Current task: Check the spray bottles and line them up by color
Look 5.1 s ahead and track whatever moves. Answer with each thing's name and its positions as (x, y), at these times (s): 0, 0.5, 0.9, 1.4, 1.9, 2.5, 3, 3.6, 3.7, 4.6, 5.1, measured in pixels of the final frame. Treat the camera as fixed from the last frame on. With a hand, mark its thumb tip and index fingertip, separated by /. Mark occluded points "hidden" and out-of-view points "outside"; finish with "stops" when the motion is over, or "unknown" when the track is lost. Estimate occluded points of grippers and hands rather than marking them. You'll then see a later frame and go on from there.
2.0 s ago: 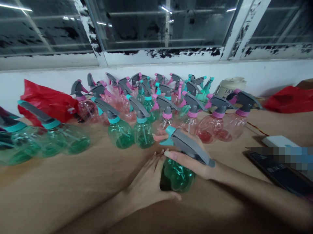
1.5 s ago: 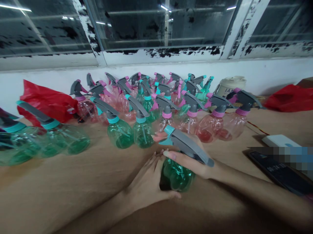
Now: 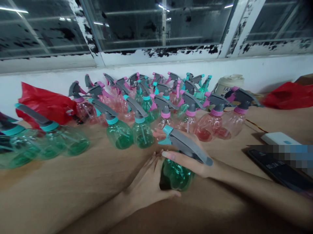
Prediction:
left hand: (179, 193)/(173, 158) (179, 194)/(172, 159) (180, 194)/(172, 151) (179, 193)/(172, 155) (178, 193)/(172, 158) (180, 193)/(172, 151) (179, 192)/(172, 155) (179, 192)/(174, 156) (180, 191)/(173, 156) (178, 192)/(172, 155) (179, 192)/(173, 153)
right hand: (164, 157)/(159, 143) (164, 157)/(160, 147) (166, 150)/(167, 153) (165, 158)/(160, 132) (165, 158)/(161, 145) (166, 150)/(170, 155) (165, 158)/(158, 128) (164, 160)/(157, 132) (165, 159)/(157, 141) (167, 159)/(160, 132) (167, 160)/(163, 140)

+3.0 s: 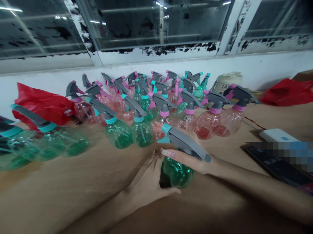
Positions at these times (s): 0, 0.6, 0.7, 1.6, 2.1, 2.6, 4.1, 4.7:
green spray bottle with grey and teal trigger: (178, 159) (178, 159) (178, 159) (179, 159) (178, 160) (133, 185) (90, 139) (89, 132)
left hand: (179, 190)/(172, 153) (179, 190)/(173, 154) (179, 189)/(172, 155) (178, 190)/(171, 153) (178, 190)/(173, 151) (146, 204)/(134, 172) (68, 168)/(73, 174) (94, 165)/(98, 159)
right hand: (164, 156)/(156, 127) (163, 158)/(156, 131) (164, 157)/(156, 139) (166, 157)/(158, 131) (166, 158)/(161, 138) (90, 202)/(99, 173) (78, 143)/(88, 130) (75, 163)/(88, 138)

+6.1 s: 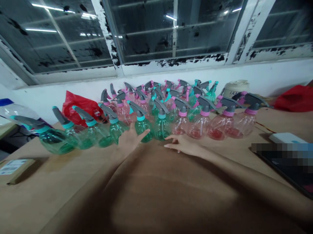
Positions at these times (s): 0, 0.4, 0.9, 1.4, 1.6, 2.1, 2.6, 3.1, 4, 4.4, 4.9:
green spray bottle with grey and teal trigger: (142, 125) (161, 135) (200, 155) (194, 146) (191, 144) (190, 143) (190, 141) (190, 143) (192, 140) stops
right hand: (166, 146)/(165, 141) (171, 158)/(168, 149) (190, 145)/(185, 132) (184, 139)/(176, 131) (181, 137)/(174, 129) (183, 138)/(173, 128) (179, 137)/(179, 135) (181, 138)/(182, 140) (180, 135)/(178, 135) (180, 136)/(175, 131) (180, 136)/(176, 135)

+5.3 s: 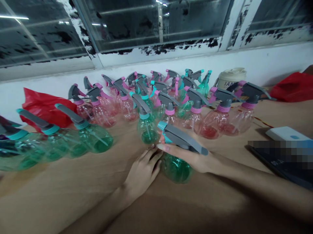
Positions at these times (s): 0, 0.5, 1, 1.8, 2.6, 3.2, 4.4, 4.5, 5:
green spray bottle with grey and teal trigger: (177, 155) (177, 155) (177, 155) (178, 156) (177, 155) (177, 156) (175, 161) (168, 162) (119, 140)
left hand: (158, 161)/(164, 152) (158, 161)/(163, 154) (158, 161)/(163, 153) (158, 161)/(163, 154) (159, 161)/(163, 154) (159, 160)/(163, 159) (156, 165)/(160, 156) (149, 169)/(154, 159) (109, 185)/(116, 173)
right hand: (162, 149)/(161, 146) (162, 148)/(163, 148) (162, 149)/(158, 146) (160, 147)/(161, 147) (163, 148)/(158, 142) (161, 151)/(156, 142) (174, 174)/(173, 149) (164, 176)/(165, 151) (108, 147)/(118, 127)

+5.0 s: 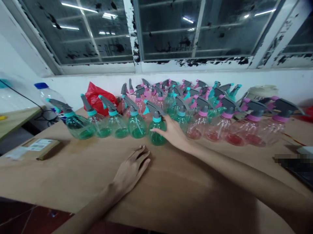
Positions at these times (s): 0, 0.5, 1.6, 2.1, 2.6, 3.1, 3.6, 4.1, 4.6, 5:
green spray bottle with grey and teal trigger: (157, 127) (156, 121) (156, 119) stops
green spray bottle with grey and teal trigger: (181, 118) (181, 118) (179, 121) (199, 149) (221, 149) (221, 143) (212, 139) stops
left hand: (147, 160)/(150, 153) (151, 158)/(154, 152) (164, 156)/(166, 150) (200, 169)/(187, 140) (219, 175)/(206, 145) (202, 175)/(198, 144) (198, 171)/(192, 146) stops
right hand: (152, 130)/(159, 117) (151, 122)/(157, 112) (174, 125)/(183, 118) (201, 155)/(202, 138) (218, 138)/(209, 128) (212, 134)/(200, 126) (205, 132)/(195, 124) (203, 128)/(198, 127) (203, 128)/(196, 118) (202, 129)/(196, 120)

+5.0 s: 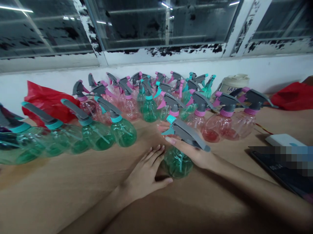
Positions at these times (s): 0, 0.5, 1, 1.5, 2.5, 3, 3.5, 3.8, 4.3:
right hand: (167, 141)/(160, 130) (166, 141)/(162, 134) (167, 139)/(169, 141) (166, 142)/(164, 139) (167, 142)/(166, 138) (167, 142)/(163, 134) (167, 143)/(164, 137) stops

